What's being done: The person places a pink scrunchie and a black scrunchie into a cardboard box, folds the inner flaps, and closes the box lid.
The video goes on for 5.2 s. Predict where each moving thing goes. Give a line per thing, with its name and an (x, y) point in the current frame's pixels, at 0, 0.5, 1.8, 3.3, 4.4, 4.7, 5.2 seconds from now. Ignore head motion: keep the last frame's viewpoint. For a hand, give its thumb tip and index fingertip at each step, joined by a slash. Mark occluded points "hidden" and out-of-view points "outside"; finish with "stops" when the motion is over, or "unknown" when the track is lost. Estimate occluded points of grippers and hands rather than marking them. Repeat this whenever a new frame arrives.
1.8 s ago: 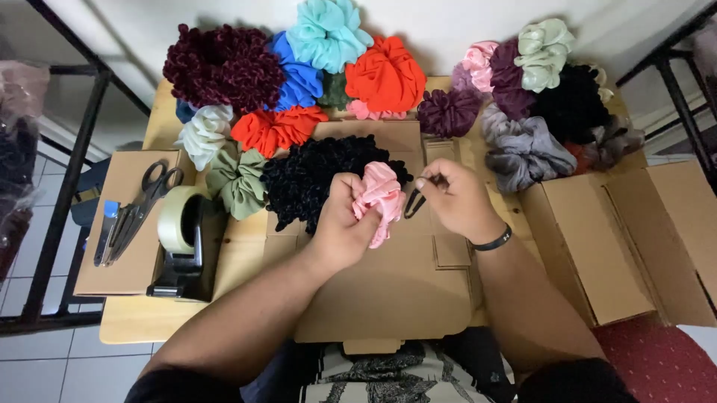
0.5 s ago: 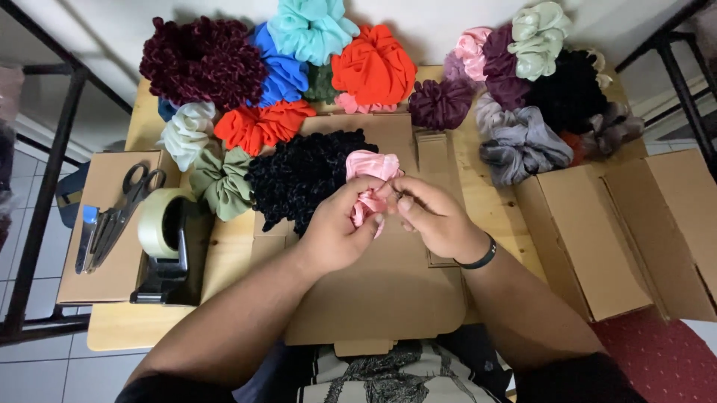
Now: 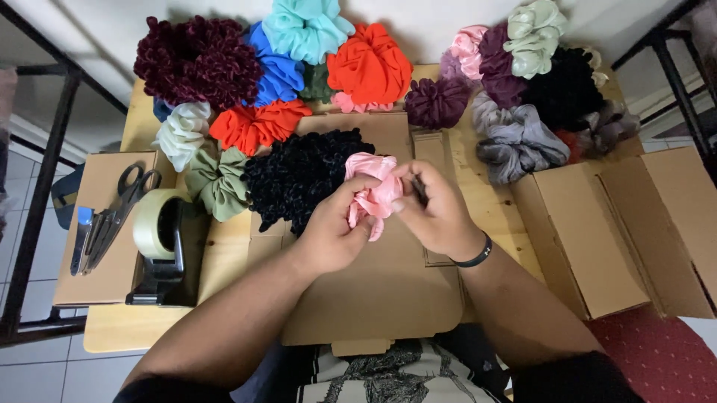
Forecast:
pink satin scrunchie: (374, 190) (380, 195) (381, 199) (387, 211) (375, 196) (382, 194) (380, 191)
small black thread snips: (419, 190) (429, 171) hidden (421, 185) (408, 200) (425, 186) (424, 200)
left hand: (368, 218)/(377, 183) (374, 222)/(363, 197) (384, 227)/(385, 168) (388, 230)/(379, 194) (375, 222)/(373, 168) (383, 226)/(381, 201) (383, 215)/(386, 203)
right hand: (394, 199)/(396, 172) (408, 180)/(405, 179) (390, 197)/(386, 221) (404, 177)/(407, 184) (386, 199)/(388, 199) (407, 178)/(409, 185) (411, 196)/(394, 188)

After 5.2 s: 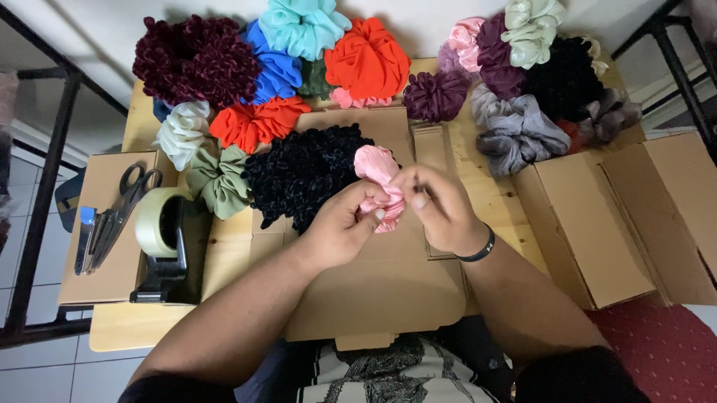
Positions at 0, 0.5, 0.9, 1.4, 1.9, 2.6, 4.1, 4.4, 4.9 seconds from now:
pink satin scrunchie: (380, 185) (375, 183) (373, 182) (380, 193) (381, 200) stops
small black thread snips: (423, 193) (412, 194) (408, 194) (418, 182) (423, 186) hidden (398, 210) (399, 208) (401, 204)
left hand: (383, 210)/(387, 198) (379, 212)/(377, 179) (376, 213)/(370, 184) (381, 218)/(378, 191) (385, 221)/(384, 181) (379, 218)/(378, 175) (388, 219)/(384, 157) stops
right hand: (411, 188)/(394, 182) (395, 184)/(378, 187) (385, 200)/(388, 187) (403, 176)/(400, 177) (407, 182)/(399, 178) (393, 186)/(382, 193) (380, 211)/(368, 201) (394, 194)/(376, 196) (388, 193)/(387, 212)

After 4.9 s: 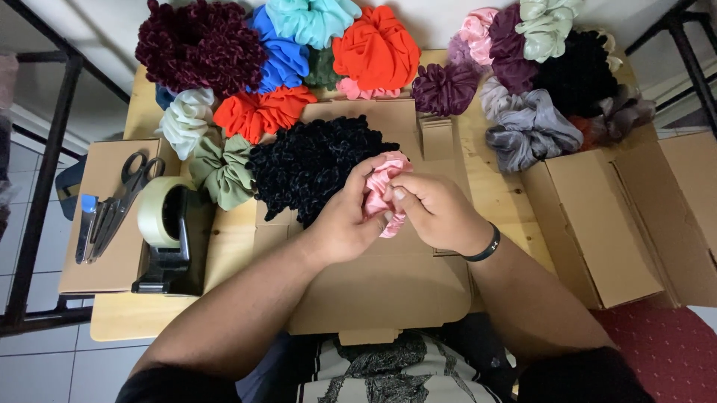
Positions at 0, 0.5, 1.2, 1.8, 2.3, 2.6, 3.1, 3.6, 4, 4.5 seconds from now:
small black thread snips: (409, 199) (411, 195) (416, 189) (422, 178) (414, 192) (418, 183) (417, 186) (418, 193) (432, 178) (424, 189)
left hand: (397, 210)/(391, 151) (393, 209)/(390, 152) (392, 216)/(389, 163) (392, 222)/(391, 161) (381, 214)/(386, 178) (384, 218)/(389, 182) (380, 207)/(391, 179) (379, 203)/(382, 171) (375, 196)/(377, 185) (395, 220)/(390, 174)
right hand: (397, 187)/(395, 207) (388, 200)/(386, 192) (408, 187)/(400, 181) (408, 178)/(405, 167) (389, 200)/(382, 157) (400, 189)/(394, 175) (398, 195)/(393, 171) (398, 201)/(394, 194) (395, 178)/(403, 164) (399, 189)/(396, 171)

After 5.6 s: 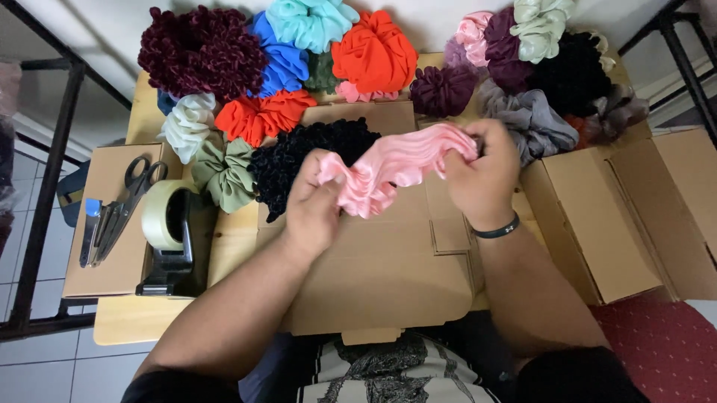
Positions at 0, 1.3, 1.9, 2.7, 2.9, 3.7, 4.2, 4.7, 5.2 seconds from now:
pink satin scrunchie: (392, 165) (416, 194) (403, 202) (393, 179) (396, 198) (390, 189) (391, 195) (393, 207) (391, 194)
small black thread snips: (478, 144) hidden hidden (431, 182) (425, 185) (432, 184) (423, 191) (431, 185) (428, 202)
left hand: (337, 178)/(339, 179) (400, 235)/(394, 187) (386, 249)/(399, 202) (390, 215)/(394, 164) (390, 226)/(400, 182) (373, 199)/(377, 180) (399, 220)/(392, 168) (382, 201)/(388, 196) (388, 206)/(380, 177)
right hand: (459, 152)/(468, 138) (403, 177)/(418, 144) (396, 198)/(426, 120) (413, 185)/(404, 139) (406, 184)/(397, 143) (401, 186)/(404, 170) (395, 185)/(393, 180) (410, 180)/(406, 172) (391, 192)/(405, 199)

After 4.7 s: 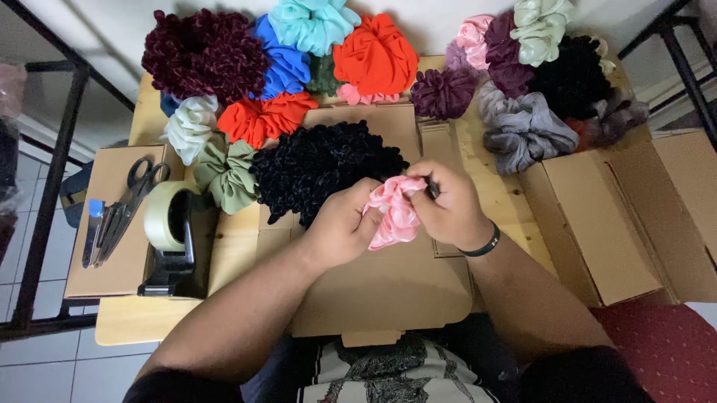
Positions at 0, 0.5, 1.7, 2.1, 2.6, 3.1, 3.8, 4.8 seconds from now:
small black thread snips: (431, 187) (428, 203) (421, 195) (420, 196) (417, 192) (424, 186) (421, 190) (418, 194)
left hand: (383, 203)/(389, 197) (389, 207)/(381, 178) (387, 205)/(383, 199) (360, 195)/(378, 174) (374, 199)/(376, 177) (387, 207)/(384, 193) (399, 224)/(391, 179) (378, 211)/(382, 183)
right hand: (411, 182)/(407, 174) (391, 193)/(405, 200) (391, 200)/(390, 168) (397, 200)/(390, 182) (402, 195)/(388, 176) (406, 182)/(395, 174) (401, 186)/(392, 188) (396, 198)/(392, 189)

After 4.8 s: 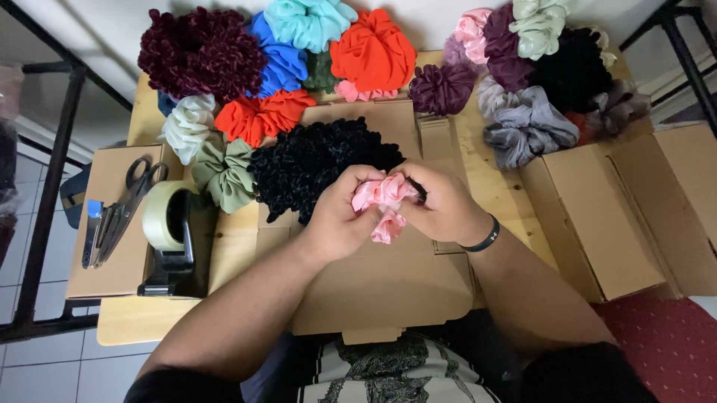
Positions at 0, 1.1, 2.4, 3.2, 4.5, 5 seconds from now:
pink satin scrunchie: (384, 201) (384, 196) (381, 192) (380, 188) (382, 177) (387, 194)
small black thread snips: (417, 190) (420, 184) (422, 172) (414, 168) (410, 204) (418, 190)
left hand: (377, 209)/(381, 180) (384, 203)/(378, 174) (373, 190)/(373, 175) (370, 189)/(369, 175) (379, 194)/(373, 187) (387, 201)/(386, 183)
right hand: (395, 195)/(391, 187) (396, 191)/(394, 175) (414, 179)/(402, 165) (416, 169)/(402, 174) (405, 210)/(377, 201) (426, 190)/(413, 191)

